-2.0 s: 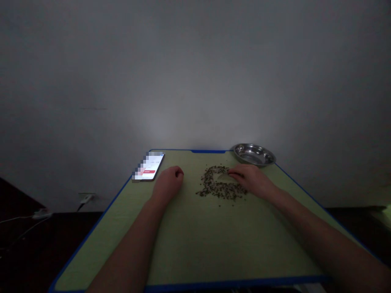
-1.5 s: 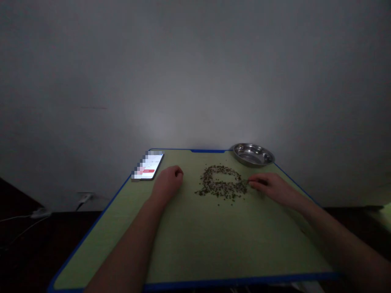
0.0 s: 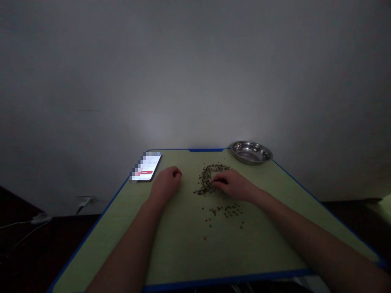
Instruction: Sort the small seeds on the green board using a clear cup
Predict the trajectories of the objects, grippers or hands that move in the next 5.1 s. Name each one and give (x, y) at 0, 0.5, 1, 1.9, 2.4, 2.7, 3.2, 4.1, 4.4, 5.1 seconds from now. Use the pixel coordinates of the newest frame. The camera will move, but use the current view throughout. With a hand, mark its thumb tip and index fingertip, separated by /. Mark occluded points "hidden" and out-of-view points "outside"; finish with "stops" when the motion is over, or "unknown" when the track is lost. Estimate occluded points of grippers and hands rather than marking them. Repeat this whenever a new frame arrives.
clear plastic protractor: (218, 189) (234, 189) (242, 192) (256, 210) (239, 207) (231, 206) (221, 201) (223, 201) (237, 200) (213, 203)
right hand: (215, 184)/(213, 187) (230, 183)/(228, 188) (241, 186)/(239, 191) (256, 203)/(254, 210) (238, 201)/(234, 205) (229, 200)/(226, 205) (219, 194)/(217, 198) (220, 194)/(219, 198) (231, 191)/(229, 195) (210, 194)/(208, 197)

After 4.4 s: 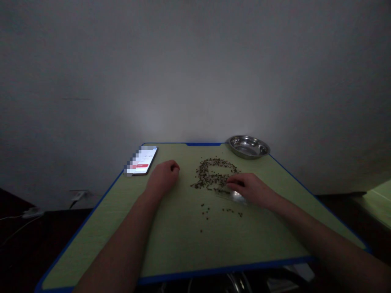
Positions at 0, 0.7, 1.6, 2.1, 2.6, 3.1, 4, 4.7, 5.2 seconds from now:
clear plastic protractor: (233, 194) (209, 196) (215, 212) (241, 213) (208, 218) (215, 237) (232, 248) (235, 248) (224, 248)
right hand: (228, 185)/(226, 188) (207, 188)/(205, 191) (212, 203)/(209, 208) (238, 201)/(240, 208) (205, 212)/(202, 212) (208, 229)/(204, 231) (225, 238)/(224, 241) (226, 235)/(227, 239) (217, 236)/(216, 239)

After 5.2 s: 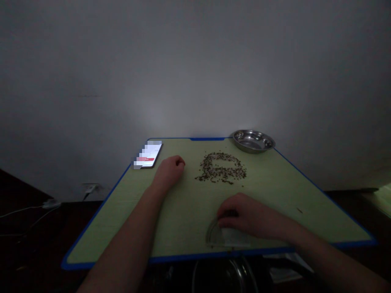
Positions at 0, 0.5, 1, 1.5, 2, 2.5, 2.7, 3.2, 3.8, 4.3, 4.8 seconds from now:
clear plastic protractor: (227, 234) (228, 236) (231, 237) (231, 238) (240, 219) (262, 181) (256, 184) (235, 180) (217, 185) (224, 180) (248, 190)
right hand: (220, 224)/(219, 227) (222, 229)/(220, 232) (224, 229)/(222, 232) (224, 231)/(222, 234) (237, 210)/(236, 214) (260, 174)/(264, 181) (254, 177)/(257, 183) (232, 174)/(235, 179) (214, 177)/(214, 179) (220, 175)/(221, 179) (244, 186)/(247, 190)

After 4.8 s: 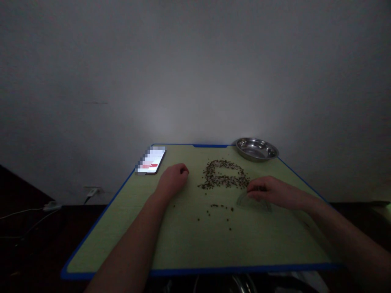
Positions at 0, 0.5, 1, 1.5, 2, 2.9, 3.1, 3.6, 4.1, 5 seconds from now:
clear plastic protractor: (252, 200) (248, 207) (248, 207) (243, 209) (241, 207) (220, 203) (219, 194) (211, 195) (208, 185) (217, 190)
right hand: (249, 196)/(252, 201) (242, 199)/(244, 203) (241, 197)/(244, 202) (237, 200)/(239, 204) (235, 198)/(237, 203) (215, 196)/(216, 198) (214, 187)/(216, 190) (208, 188)/(211, 190) (203, 178)/(206, 181) (211, 183)/(213, 184)

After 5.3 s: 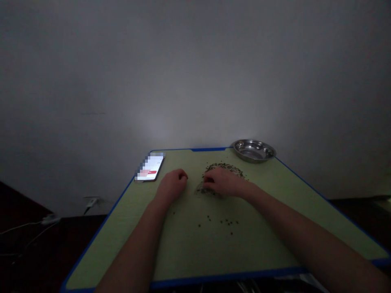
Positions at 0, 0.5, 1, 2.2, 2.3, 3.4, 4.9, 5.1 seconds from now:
clear plastic protractor: (209, 190) (216, 182) (223, 189) (177, 209) (175, 211) (223, 213) (229, 219) (233, 233)
left hand: (183, 178)/(187, 179) (183, 178)/(187, 180) (183, 178)/(186, 180) (161, 165)/(165, 166) (161, 165)/(165, 166) (168, 168)/(172, 169) (174, 170)/(177, 171) (174, 170)/(178, 171)
right hand: (204, 185)/(206, 186) (211, 178)/(215, 180) (218, 184)/(220, 186) (174, 196)/(169, 194) (173, 198)/(168, 197) (230, 197)/(224, 201) (231, 213)/(226, 214) (235, 224)/(225, 220)

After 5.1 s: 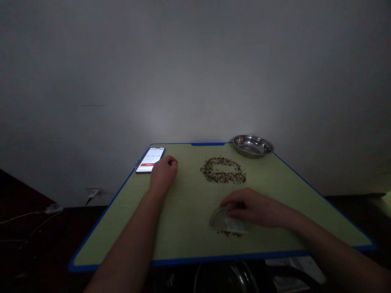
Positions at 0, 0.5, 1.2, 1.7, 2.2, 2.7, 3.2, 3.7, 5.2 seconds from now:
clear plastic protractor: (228, 221) (231, 241) (233, 245) (250, 199) (234, 146) (225, 147) (213, 152) (201, 160) (226, 169)
right hand: (230, 213)/(221, 209) (232, 230)/(221, 225) (234, 235)/(225, 231) (252, 194)/(249, 196) (233, 145)/(233, 147) (221, 145)/(222, 144) (214, 150)/(212, 150) (201, 160)/(199, 161) (227, 169)/(224, 171)

